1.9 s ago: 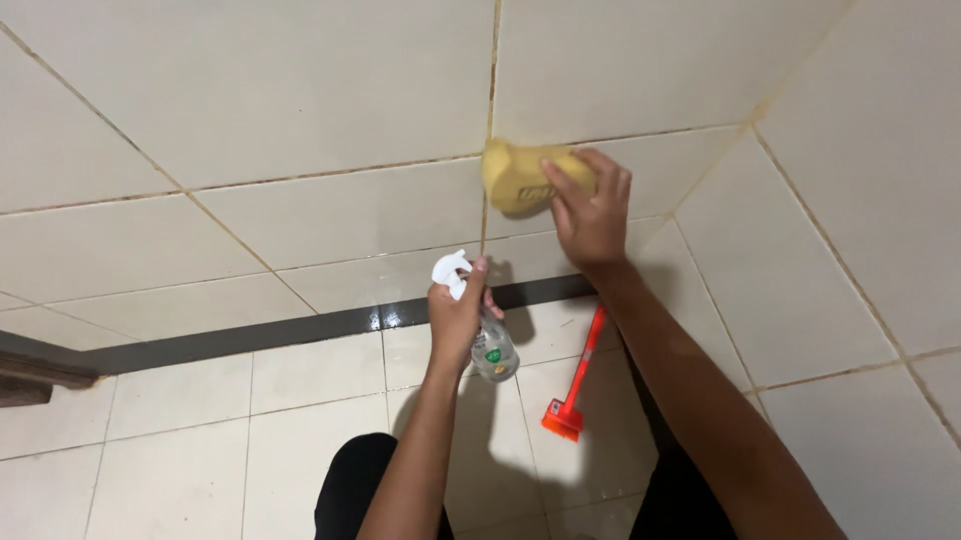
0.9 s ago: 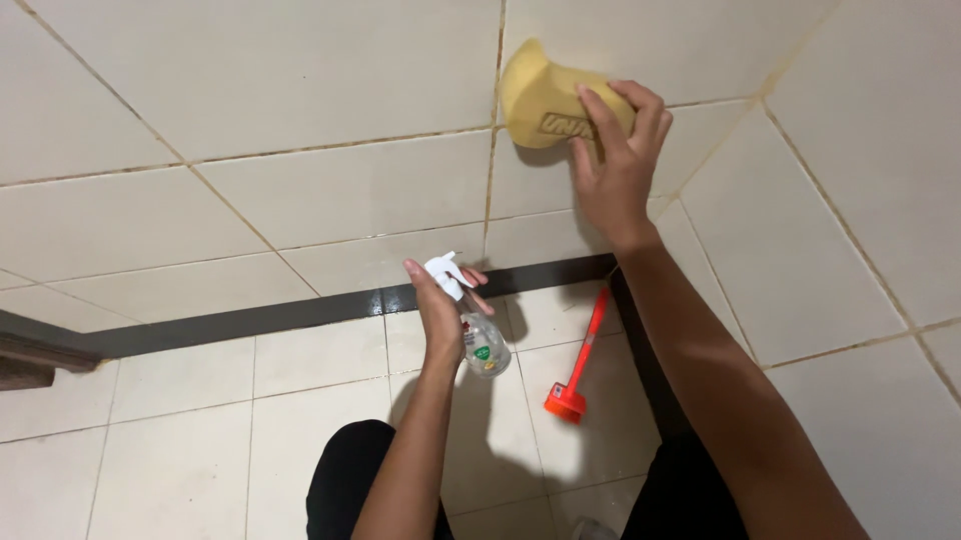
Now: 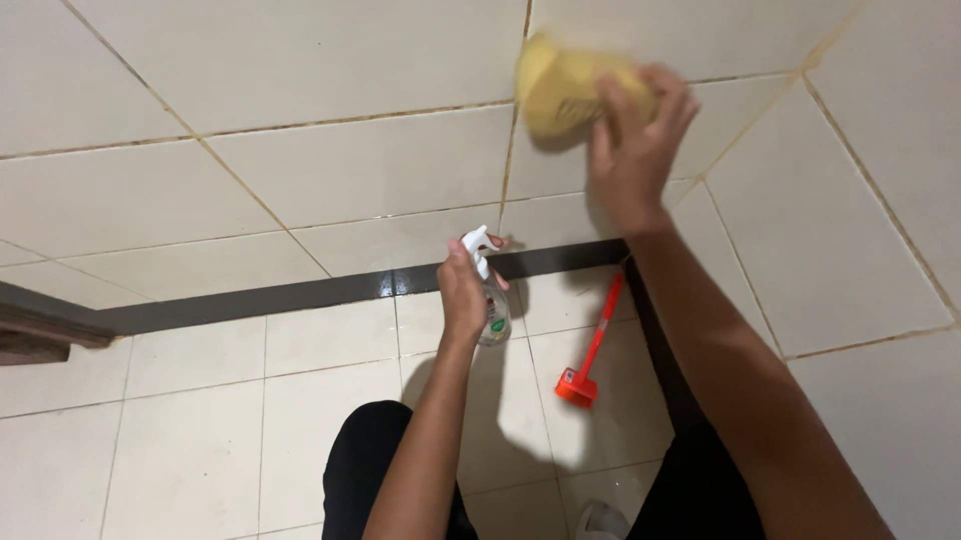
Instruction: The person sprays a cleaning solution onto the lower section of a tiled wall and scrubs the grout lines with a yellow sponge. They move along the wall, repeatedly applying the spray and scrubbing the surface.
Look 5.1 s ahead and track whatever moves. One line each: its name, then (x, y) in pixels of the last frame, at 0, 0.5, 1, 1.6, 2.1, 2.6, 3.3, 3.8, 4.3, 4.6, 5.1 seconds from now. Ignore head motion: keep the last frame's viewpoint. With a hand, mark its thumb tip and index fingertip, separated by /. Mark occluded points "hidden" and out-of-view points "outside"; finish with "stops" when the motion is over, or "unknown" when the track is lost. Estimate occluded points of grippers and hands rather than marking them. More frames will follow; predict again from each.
yellow sponge: (580, 90) (583, 78) (533, 215) (633, 101) (573, 201) (635, 158) (707, 112) (622, 223) (661, 157) stops
clear spray bottle with white trigger: (488, 294) (487, 291) (494, 289) (533, 297) (533, 293) (542, 301) (594, 304) (600, 300) (604, 295) (601, 299) (593, 299)
left hand: (451, 240)/(498, 243) (440, 242)/(488, 247) (451, 236)/(497, 242) (507, 239)/(533, 255) (502, 239)/(532, 246) (515, 244)/(546, 254) (571, 247)/(591, 246) (579, 244)/(598, 241) (579, 239)/(601, 244) (574, 242)/(591, 255) (543, 240)/(582, 263)
right hand: (603, 120)/(599, 82) (593, 123)/(604, 69) (564, 218)/(539, 203) (646, 135)/(652, 85) (598, 206)/(580, 187) (659, 170)/(653, 141) (714, 143)/(728, 97) (643, 224)/(635, 210) (685, 167)/(689, 139) stops

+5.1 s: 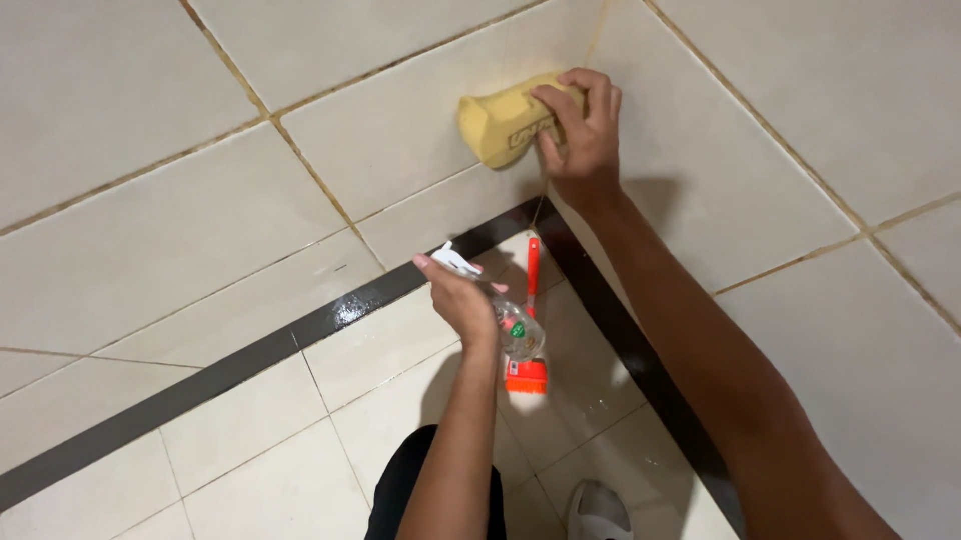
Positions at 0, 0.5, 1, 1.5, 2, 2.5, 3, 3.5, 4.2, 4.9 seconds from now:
yellow sponge: (517, 120) (494, 181) (522, 142) (487, 163) (373, 184) (374, 189) (343, 245) (313, 238) (296, 200) (364, 285)
clear spray bottle with white trigger: (499, 307) (478, 314) (480, 311) (476, 308) (446, 320) (375, 373) (354, 394) (359, 386) (361, 399) (349, 407)
left hand: (415, 260)/(474, 268) (413, 266)/(455, 259) (408, 267)/(446, 248) (396, 269)/(448, 254) (357, 297)/(402, 273) (299, 338)/(344, 331) (270, 364)/(323, 340) (281, 354)/(327, 335) (292, 347)/(340, 344) (278, 363)/(315, 350)
right hand: (544, 130)/(538, 91) (520, 183)/(504, 164) (546, 147)/(533, 121) (510, 170)/(496, 144) (411, 190)/(375, 164) (408, 194)/(372, 169) (375, 247)/(341, 232) (352, 235)/(313, 219) (342, 216)/(296, 181) (387, 276)/(365, 270)

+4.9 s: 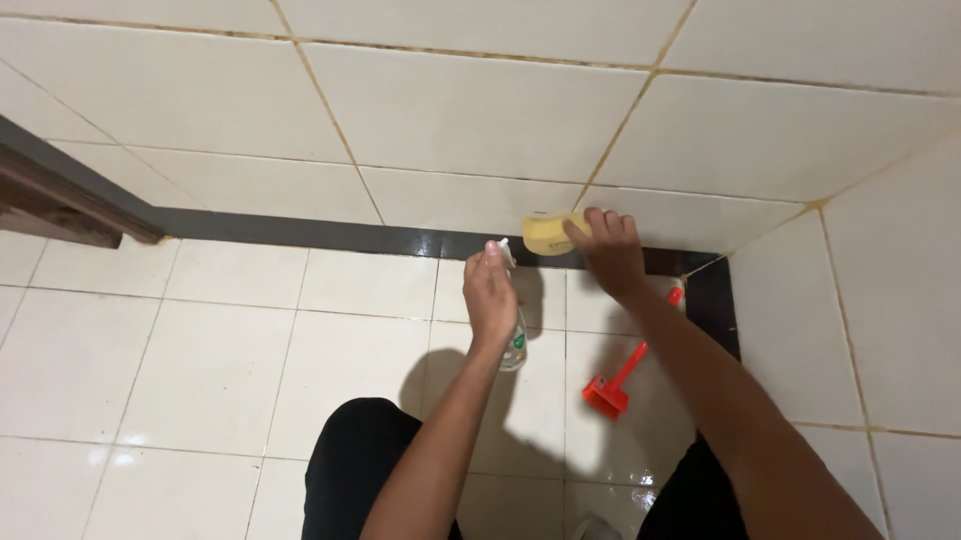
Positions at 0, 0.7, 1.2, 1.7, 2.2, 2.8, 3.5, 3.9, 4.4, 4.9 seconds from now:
yellow sponge: (559, 233) (542, 237) (564, 246) (531, 234) (487, 211) (518, 246) (518, 148) (506, 180) (548, 170) (628, 47)
clear spray bottle with white trigger: (510, 312) (519, 311) (516, 318) (519, 311) (494, 294) (495, 296) (506, 289) (500, 292) (500, 259) (496, 262)
left hand: (491, 247)/(506, 256) (485, 250)/(506, 259) (492, 257)/(505, 265) (482, 247)/(506, 259) (447, 238)/(472, 237) (452, 237)/(474, 238) (463, 229)/(489, 243) (449, 235)/(477, 239) (451, 227)/(467, 185) (437, 218)/(459, 191)
right hand: (581, 236)/(568, 222) (568, 243)/(552, 226) (587, 248)/(573, 231) (549, 238)/(539, 222) (512, 216)/(496, 199) (539, 248)/(530, 233) (545, 166)/(533, 129) (532, 191)/(516, 166) (576, 186)/(565, 151) (643, 103)/(670, 36)

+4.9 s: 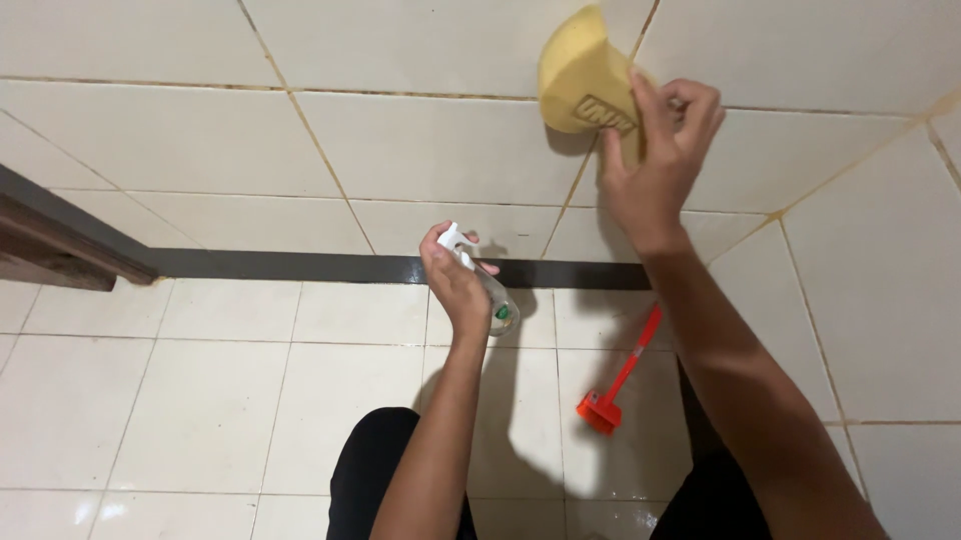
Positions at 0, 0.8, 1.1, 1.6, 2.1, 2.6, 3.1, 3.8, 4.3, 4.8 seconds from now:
yellow sponge: (595, 87) (504, 175) (497, 111) (492, 221) (628, 40) (578, 205) (670, 109) (511, 234) (456, 122) (430, 132)
clear spray bottle with white trigger: (488, 287) (451, 292) (440, 295) (429, 292) (486, 284) (518, 275) (529, 287) (476, 294) (417, 294) (404, 295)
left hand: (430, 248)/(450, 222) (373, 256)/(423, 245) (355, 263)/(401, 237) (356, 256)/(397, 237) (418, 250)/(476, 229) (441, 226)/(510, 228) (480, 222)/(531, 221) (408, 239)/(460, 237) (324, 255)/(380, 242) (309, 258)/(365, 244)
right hand: (613, 135)/(630, 77) (530, 195)/(516, 160) (519, 150)/(517, 91) (518, 227)/(485, 208) (647, 97)/(662, 25) (603, 220)/(586, 189) (678, 149)/(696, 89) (543, 242)/(515, 219) (484, 157)/(467, 106) (462, 165)/(439, 116)

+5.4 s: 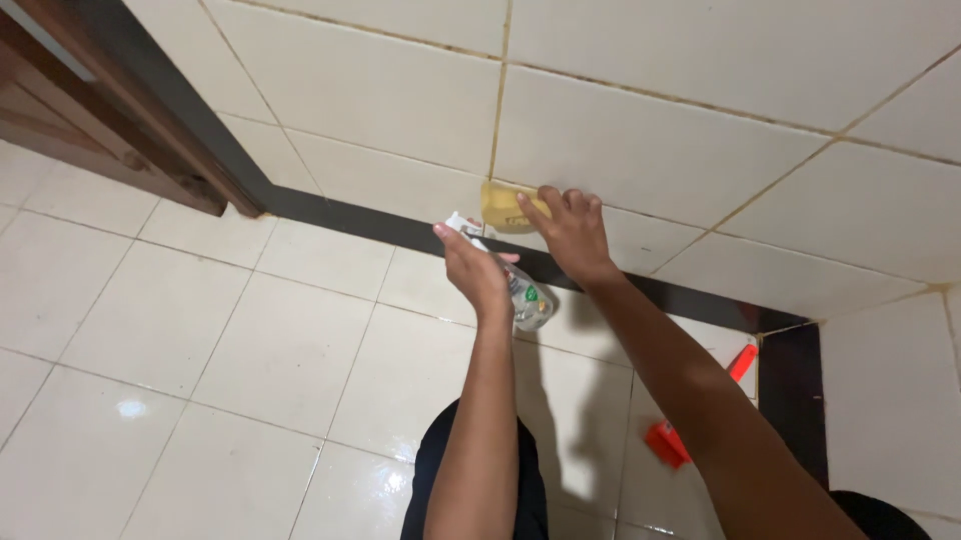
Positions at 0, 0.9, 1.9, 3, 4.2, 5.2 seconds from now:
yellow sponge: (517, 208) (513, 100) (482, 135) (373, 118) (433, 55) (489, 107)
clear spray bottle with white trigger: (510, 279) (504, 280) (482, 265) (436, 264) (432, 248) (462, 257)
left hand: (435, 227)/(476, 223) (423, 231)/(472, 235) (423, 228)/(446, 216) (367, 226)/(403, 219) (377, 230)/(394, 186) (403, 227)/(451, 204)
right hand: (547, 218)/(520, 195) (535, 139)/(526, 88) (522, 139)/(496, 112) (406, 136)/(383, 104) (483, 97)/(460, 41) (528, 137)/(507, 94)

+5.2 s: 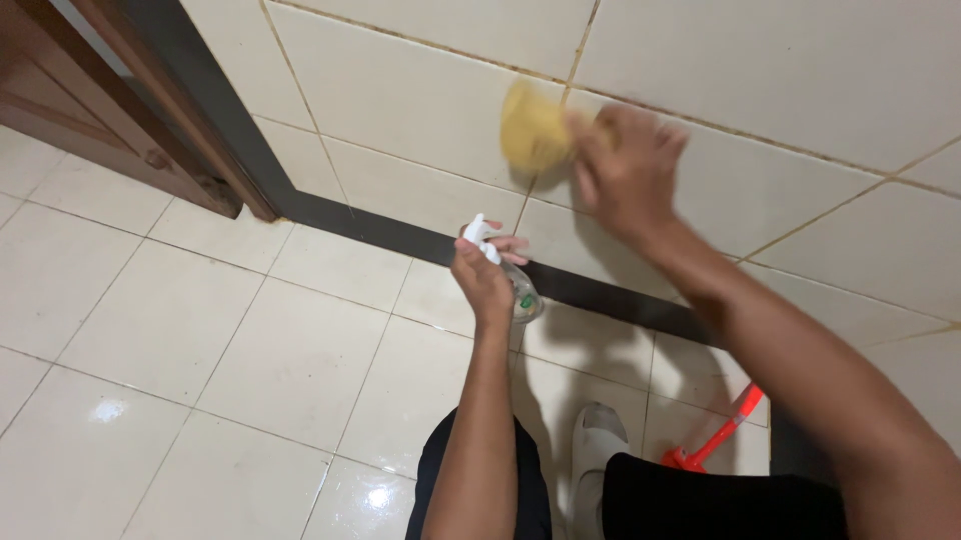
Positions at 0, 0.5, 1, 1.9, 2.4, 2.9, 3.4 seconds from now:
yellow sponge: (550, 131) (566, 157) (599, 162) (643, 237) (831, 139) (708, 242) (621, 245)
clear spray bottle with white trigger: (509, 278) (524, 285) (550, 280) (612, 296) (652, 315) (676, 322) (603, 301)
left hand: (456, 245)/(497, 223) (466, 238)/(514, 239) (509, 243)/(543, 219) (589, 242)/(611, 247) (636, 251)/(658, 284) (651, 268)/(675, 276) (550, 260)/(584, 248)
right hand: (585, 162)/(572, 120) (591, 188)/(582, 142) (626, 191)/(619, 147) (677, 251)/(659, 221) (841, 192)/(876, 132) (739, 258)/(732, 222) (649, 259)/(636, 234)

